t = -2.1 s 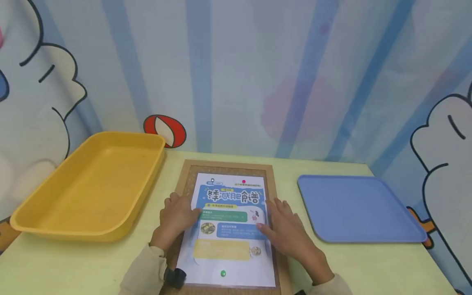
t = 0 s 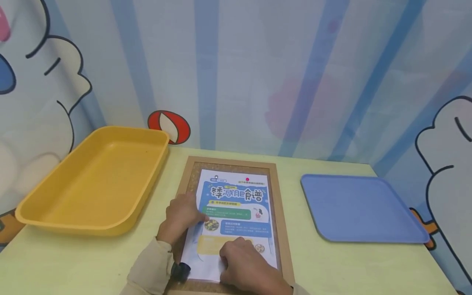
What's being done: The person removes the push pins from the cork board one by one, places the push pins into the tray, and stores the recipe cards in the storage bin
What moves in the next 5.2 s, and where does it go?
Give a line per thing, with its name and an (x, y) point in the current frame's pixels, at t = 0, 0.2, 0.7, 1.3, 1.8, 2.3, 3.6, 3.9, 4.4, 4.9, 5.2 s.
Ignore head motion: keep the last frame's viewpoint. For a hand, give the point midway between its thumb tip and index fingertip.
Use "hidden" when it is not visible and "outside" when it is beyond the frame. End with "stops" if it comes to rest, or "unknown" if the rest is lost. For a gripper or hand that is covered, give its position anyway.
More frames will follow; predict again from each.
green push pin: hidden hidden hidden hidden hidden (237, 256) (316, 201) (334, 201) (349, 205) (344, 209) (342, 212)
right hand: (224, 265) (225, 266) (225, 266) (222, 261) (221, 268) (236, 246) (308, 198) (325, 197) (340, 198) (335, 205) (334, 207)

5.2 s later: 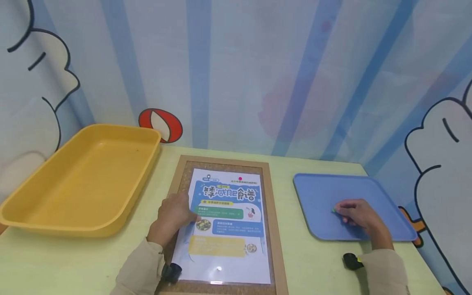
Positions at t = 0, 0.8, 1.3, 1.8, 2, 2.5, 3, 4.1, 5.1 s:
right hand: (325, 206) (326, 207) (325, 199) (311, 187) (296, 180) (259, 176) (250, 176) (239, 175) (238, 177)

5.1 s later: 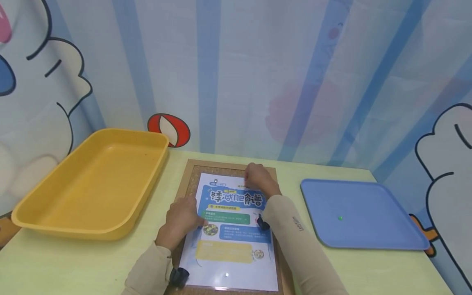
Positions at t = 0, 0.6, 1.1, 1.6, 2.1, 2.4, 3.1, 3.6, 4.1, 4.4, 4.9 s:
pink push pin: hidden hidden hidden hidden (247, 184) (247, 184) (253, 181) (283, 180) (313, 184) (332, 189) (347, 202)
right hand: (244, 181) (243, 181) (243, 181) (245, 181) (246, 181) (245, 180) (251, 178) (277, 176) (305, 180) (322, 185) (336, 199)

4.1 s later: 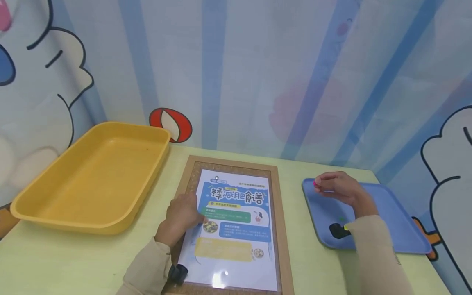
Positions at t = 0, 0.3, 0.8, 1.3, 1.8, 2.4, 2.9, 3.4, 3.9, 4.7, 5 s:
pink push pin: (316, 184) (334, 190) (349, 203) (347, 213) (345, 215) stops
right hand: (307, 180) (324, 185) (337, 199) (338, 207) (336, 209) (336, 209) (336, 210) (338, 206) (337, 206) (314, 184) (296, 178)

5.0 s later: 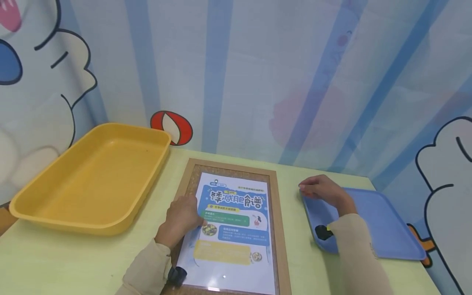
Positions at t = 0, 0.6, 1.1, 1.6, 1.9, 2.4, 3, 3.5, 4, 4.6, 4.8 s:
right hand: (294, 183) (265, 180) (242, 177) (224, 177) (223, 178) (219, 179) (217, 180) stops

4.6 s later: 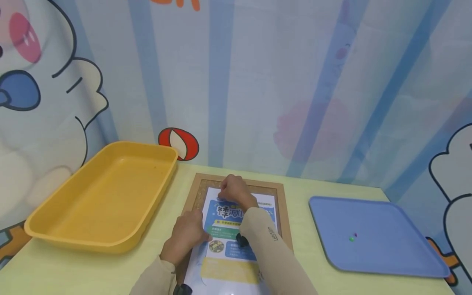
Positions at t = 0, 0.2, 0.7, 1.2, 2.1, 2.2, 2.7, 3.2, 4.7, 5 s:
white and dark push pin: hidden hidden hidden (220, 197) (226, 195) (228, 194) (238, 191) (283, 189) (350, 227) (350, 229)
right hand: (222, 193) (222, 193) (223, 191) (223, 192) (227, 190) (229, 190) (238, 188) (279, 186) (343, 222) (342, 222)

